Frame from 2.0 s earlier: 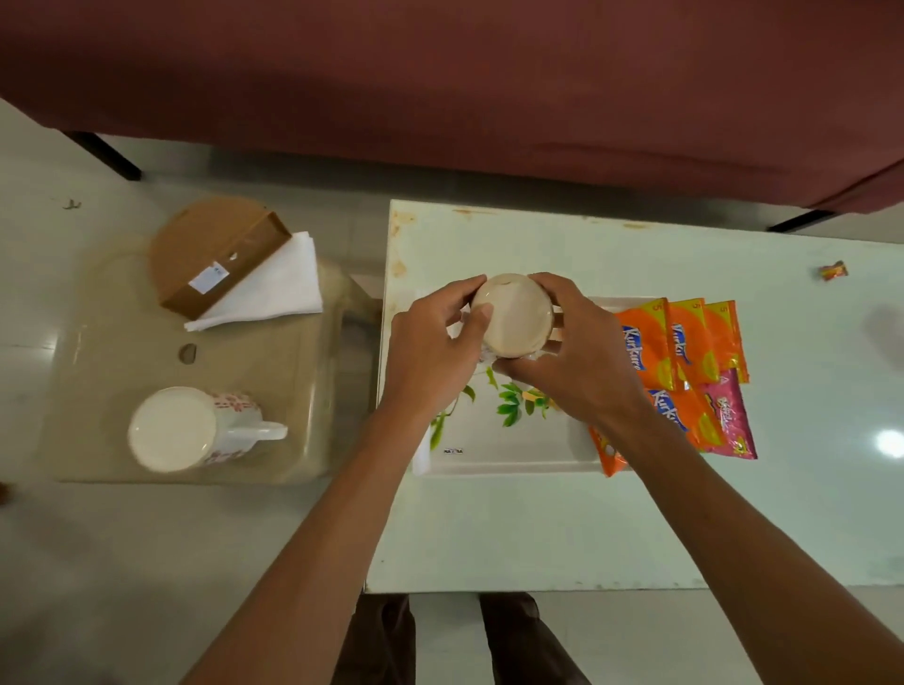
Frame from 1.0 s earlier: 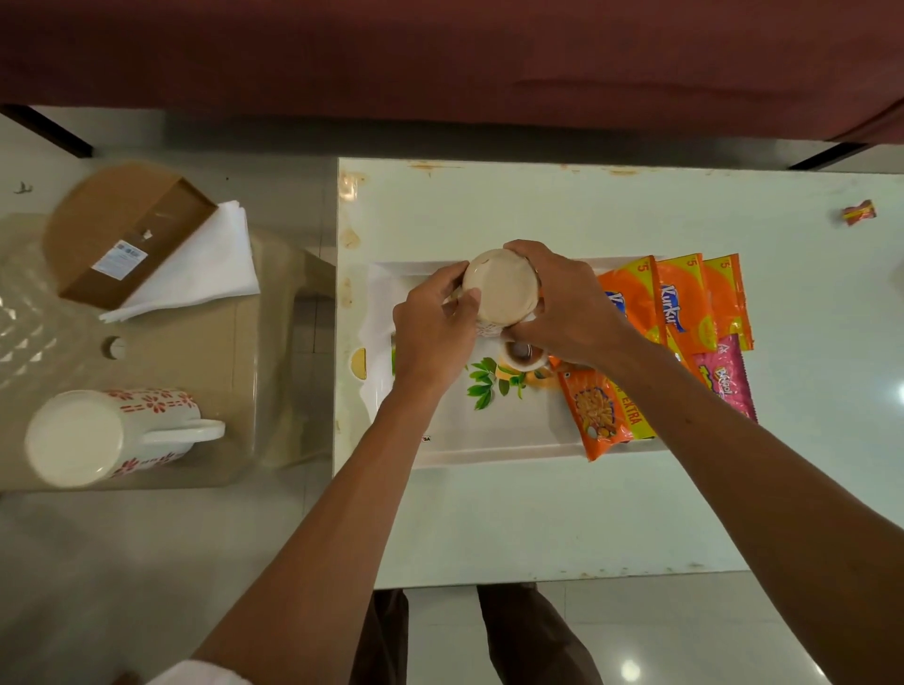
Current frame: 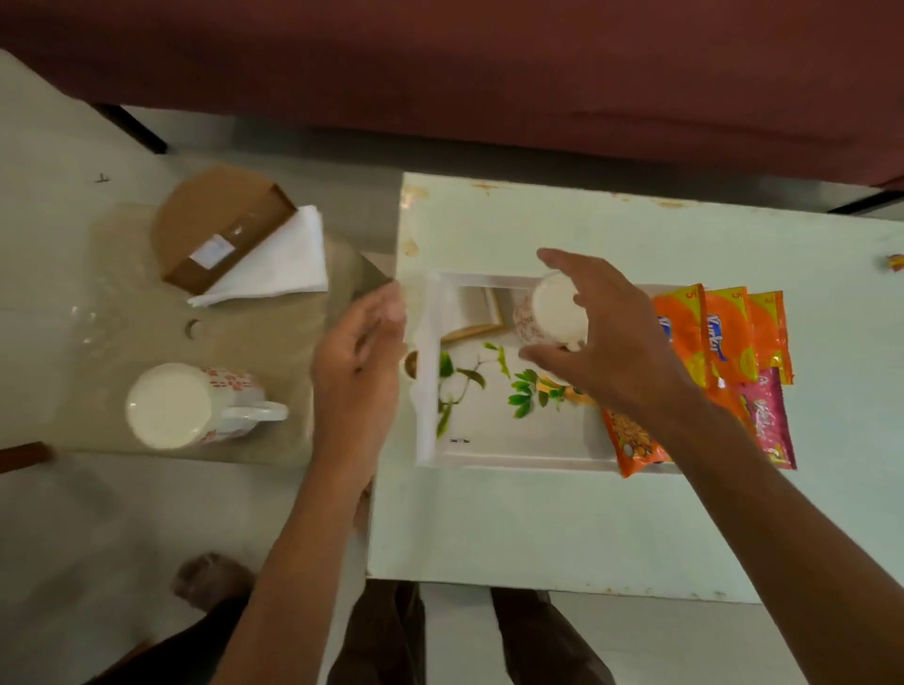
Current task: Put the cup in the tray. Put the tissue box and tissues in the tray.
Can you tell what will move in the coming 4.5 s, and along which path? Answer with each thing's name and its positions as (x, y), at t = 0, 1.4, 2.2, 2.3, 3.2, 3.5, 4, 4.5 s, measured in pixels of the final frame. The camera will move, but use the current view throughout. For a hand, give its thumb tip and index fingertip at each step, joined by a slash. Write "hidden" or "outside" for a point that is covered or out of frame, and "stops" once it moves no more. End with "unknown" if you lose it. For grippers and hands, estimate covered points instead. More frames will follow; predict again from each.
white mug with red flowers: (194, 405) (319, 377) (566, 409) stops
brown tissue holder: (220, 226) (220, 226) (220, 226) (220, 226) (220, 226) (220, 226) (217, 216) (245, 223)
left hand: (398, 306)/(396, 284) (286, 373)/(281, 340) (551, 400)/(543, 371) (553, 401)/(543, 371) (499, 417)/(500, 394) (388, 404)/(389, 378) (113, 196)/(121, 189) (165, 223)/(162, 211)
right hand: (518, 352)/(541, 253) (305, 420)/(340, 331) (554, 444)/(588, 378) (556, 444)/(589, 378) (568, 465)/(610, 366) (526, 436)/(551, 359) (211, 248)/(242, 196) (163, 224)/(194, 183)

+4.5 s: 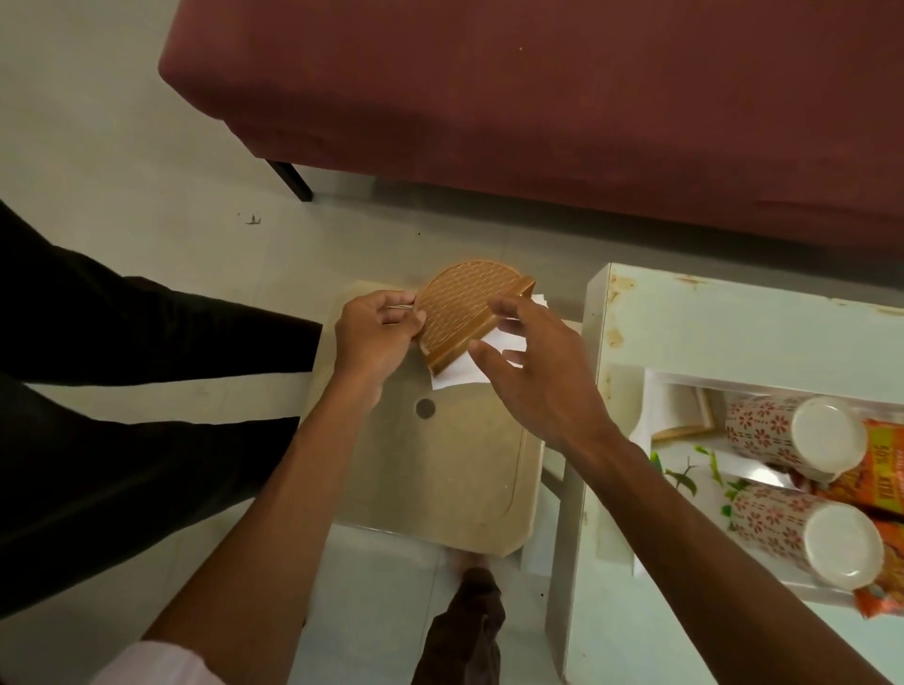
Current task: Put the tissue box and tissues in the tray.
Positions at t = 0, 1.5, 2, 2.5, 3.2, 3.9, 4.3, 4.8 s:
brown tissue holder: (470, 309) (722, 490) (709, 492) (695, 477) (694, 489) stops
stack of white tissues: (477, 360) (477, 360) (477, 360) (477, 360) (488, 339) (511, 341) (640, 354) (734, 440)
left hand: (420, 315)/(410, 299) (727, 476)/(735, 462) (700, 461)/(740, 468) (682, 450)/(703, 451) (439, 335)/(439, 326) (446, 340)/(451, 333) (537, 343)/(524, 336) (710, 436)/(692, 417)
right hand: (469, 337)/(487, 294) (792, 516)/(779, 469) (743, 544)/(745, 473) (716, 528)/(731, 467) (556, 322)/(567, 305) (552, 313)/(565, 311) (691, 329)/(696, 316) (812, 436)/(824, 410)

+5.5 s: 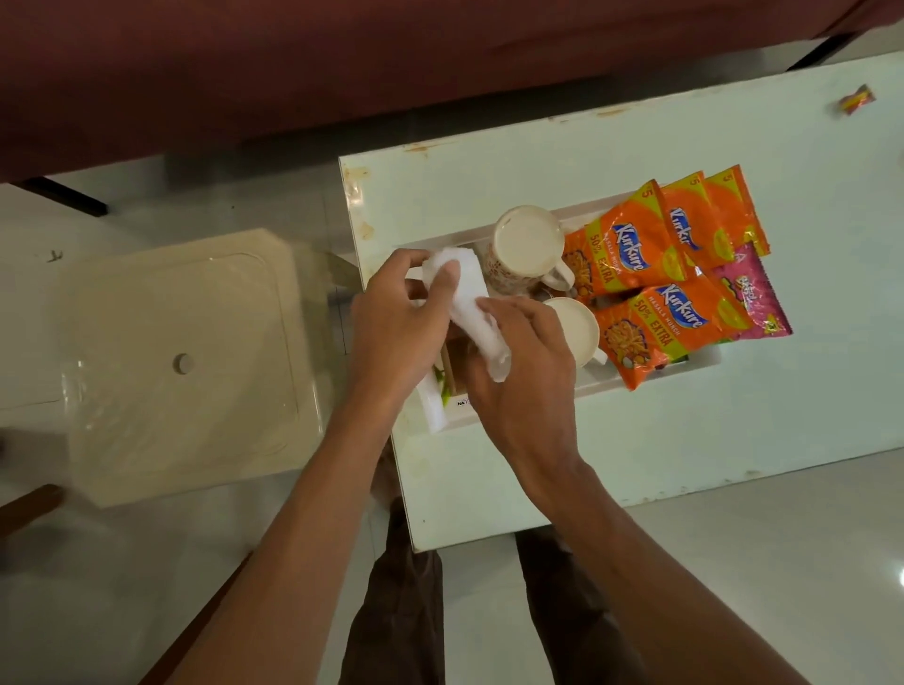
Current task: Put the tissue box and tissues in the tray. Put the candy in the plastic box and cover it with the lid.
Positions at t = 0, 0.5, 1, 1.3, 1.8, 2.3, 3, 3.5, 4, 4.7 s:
white mug with red flowers: (524, 249) (524, 249) (524, 249) (524, 249) (524, 249) (524, 249) (524, 249) (523, 247) (536, 237) (694, 206)
white mug with red flowers: (572, 331) (572, 331) (572, 331) (572, 331) (572, 331) (572, 331) (572, 331) (558, 334) (573, 324) (736, 303)
brown tissue holder: (460, 359) (460, 359) (460, 359) (460, 359) (460, 359) (460, 359) (460, 359) (466, 337) (481, 332) (627, 304)
stack of white tissues: (470, 305) (477, 300) (461, 317) (460, 317) (456, 316) (456, 316) (456, 316) (454, 317) (469, 309) (627, 283)
white serving tray with leaf print: (559, 306) (559, 306) (559, 306) (559, 306) (559, 306) (559, 306) (552, 308) (554, 309) (564, 306) (710, 280)
left hand: (445, 256)/(438, 252) (452, 307)/(518, 242) (432, 296)/(462, 282) (433, 291)/(466, 281) (428, 276)/(445, 227) (400, 352)/(393, 339) (390, 326)/(388, 320) (396, 326)/(398, 321) (420, 332)/(402, 318) (563, 306)/(542, 290)
right hand: (466, 350)/(487, 303) (479, 341)/(490, 311) (464, 349)/(479, 332) (461, 351)/(475, 339) (481, 371)/(499, 342) (827, 254)/(829, 235) (729, 256)/(704, 254) (712, 261)/(687, 265) (732, 249)/(706, 254) (897, 227)/(859, 232)

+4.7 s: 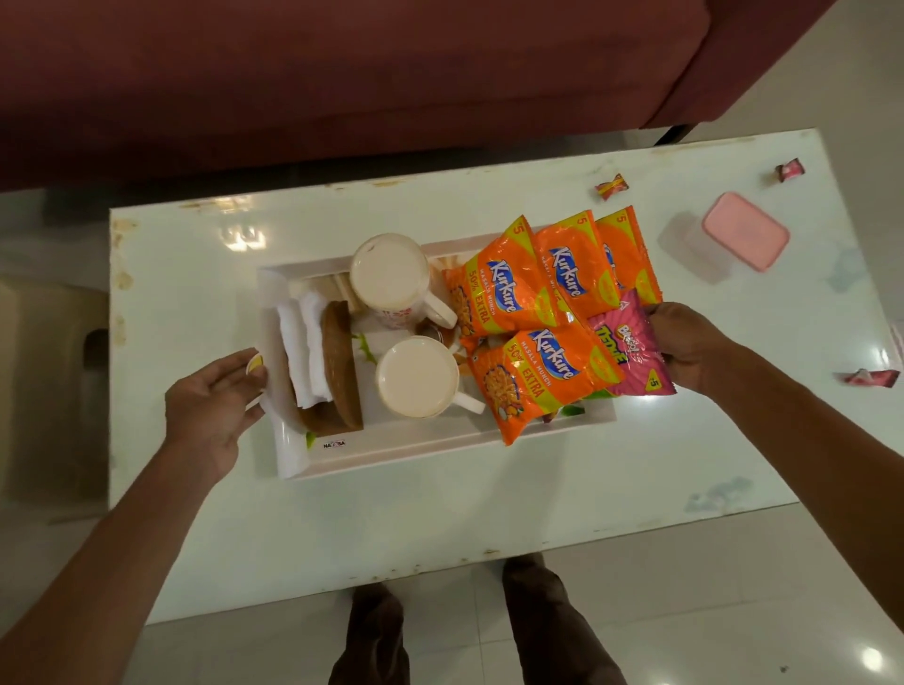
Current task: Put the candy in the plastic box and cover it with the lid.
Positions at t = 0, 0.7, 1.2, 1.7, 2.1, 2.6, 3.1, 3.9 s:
white mug with red flowers: (391, 278) (486, 273) (479, 279) stops
white mug with red flowers: (418, 376) (510, 364) stops
brown tissue holder: (332, 370) (424, 355) stops
stack of white tissues: (305, 350) (410, 333) stops
white serving tray with leaf print: (435, 349) (515, 344) (512, 347) (510, 346) (503, 341) stops
clear plastic box: (733, 240) (733, 240) (733, 240) (733, 240) (733, 240) (728, 244) (775, 235) (830, 261)
pink plastic lid: (746, 230) (746, 230) (746, 230) (746, 230) (746, 230) (733, 232) (782, 222) (831, 247)
left hand: (267, 369)/(257, 351) (365, 350)/(355, 331) (365, 360)/(352, 344) (350, 365)/(339, 355) (424, 363)/(415, 341) (782, 301)/(782, 286) (812, 279)/(785, 263) (870, 247)/(797, 236)
right hand: (616, 308)/(600, 309) (679, 311)/(658, 315) (673, 303)/(651, 309) (684, 322)/(668, 324) (789, 299)/(788, 281) (762, 290)/(752, 228) (822, 259)/(824, 224) outside

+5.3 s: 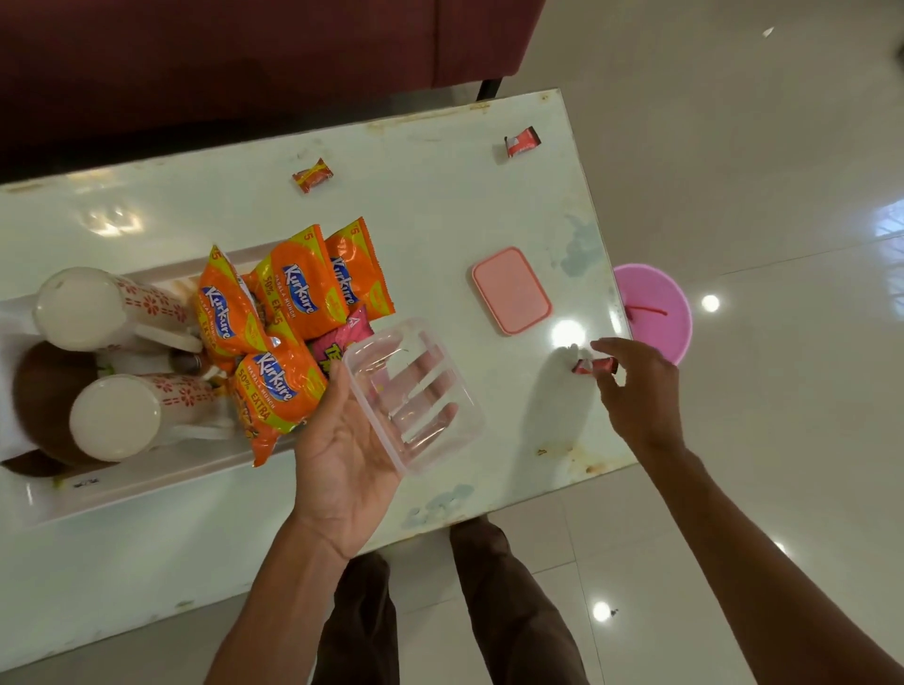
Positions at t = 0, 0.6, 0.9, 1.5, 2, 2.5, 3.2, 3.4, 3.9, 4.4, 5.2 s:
clear plastic box: (414, 395) (437, 400) (438, 407) (419, 417) (439, 367) (468, 345) (429, 348) (422, 369) (373, 397) (139, 372) (82, 400)
red wrapped candy: (595, 366) (587, 364) (514, 353) (407, 400) (430, 351) (454, 331) (415, 340) (409, 355) (361, 380) (135, 350) (85, 379)
red wrapped candy: (521, 141) (521, 141) (521, 141) (521, 141) (521, 141) (520, 135) (448, 342) (429, 392) (375, 417) (153, 392) (97, 417)
left hand: (366, 358)/(403, 335) (389, 364)/(425, 350) (392, 369)/(426, 350) (376, 374)/(412, 355) (399, 322)/(439, 315) (420, 307)/(456, 302) (370, 311)/(412, 299) (356, 332)/(408, 314) (300, 359)/(365, 334) (16, 330)/(147, 290) outside/(97, 324)
right hand: (598, 368)/(596, 341) (585, 373)/(591, 357) (515, 383)/(521, 347) (439, 417)/(423, 383) (530, 191)/(536, 159) (509, 150)/(511, 124) (450, 366)/(433, 320) (446, 413)/(426, 381) (361, 427)/(347, 369) (296, 169)/(293, 145) (300, 167)/(310, 160)

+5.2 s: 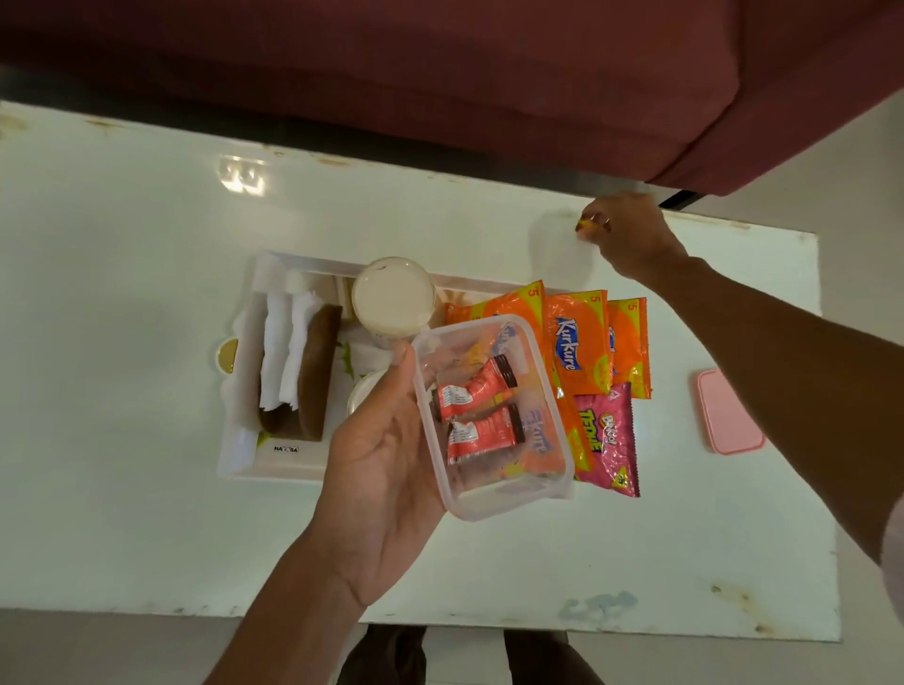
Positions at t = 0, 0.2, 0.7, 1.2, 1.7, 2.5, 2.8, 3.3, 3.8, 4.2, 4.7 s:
clear plastic box: (493, 415) (530, 419) (696, 473) (784, 504) (811, 504) (793, 483) (791, 498) (827, 497) (841, 506) (853, 532) (871, 506)
pink plastic lid: (729, 411) (729, 411) (729, 411) (729, 411) (750, 411) (849, 387) (893, 450) (832, 486) (832, 494) (852, 527) (870, 496)
red wrapped candy: (473, 388) (511, 395) (686, 448) (773, 478) (797, 479) (778, 459) (776, 466) hidden hidden hidden hidden
red wrapped candy: (484, 434) (523, 441) (673, 480) (781, 529) (818, 526) (804, 500) (810, 505) hidden hidden hidden hidden
orange wrapped candy: (590, 223) (625, 200) (751, 528) (859, 595) (832, 556) (817, 528) (821, 533) hidden hidden hidden hidden
left hand: (421, 359)/(485, 336) (464, 357)/(522, 339) (645, 407)/(682, 399) (757, 438)/(762, 425) (779, 448)/(776, 428) (772, 433)/(744, 405) (759, 436)/(760, 410) (846, 444)/(748, 404) (758, 424)/(780, 415) (834, 484)/(783, 448) (860, 524)/(771, 437)
right hand: (582, 228)/(586, 223) (620, 204)/(621, 186) (762, 547)/(740, 510) (879, 591)/(862, 558) (747, 434)/(773, 398) (841, 375)/(892, 343) outside (818, 571)/outside outside/(872, 471) outside/(874, 462) outside/(898, 442)

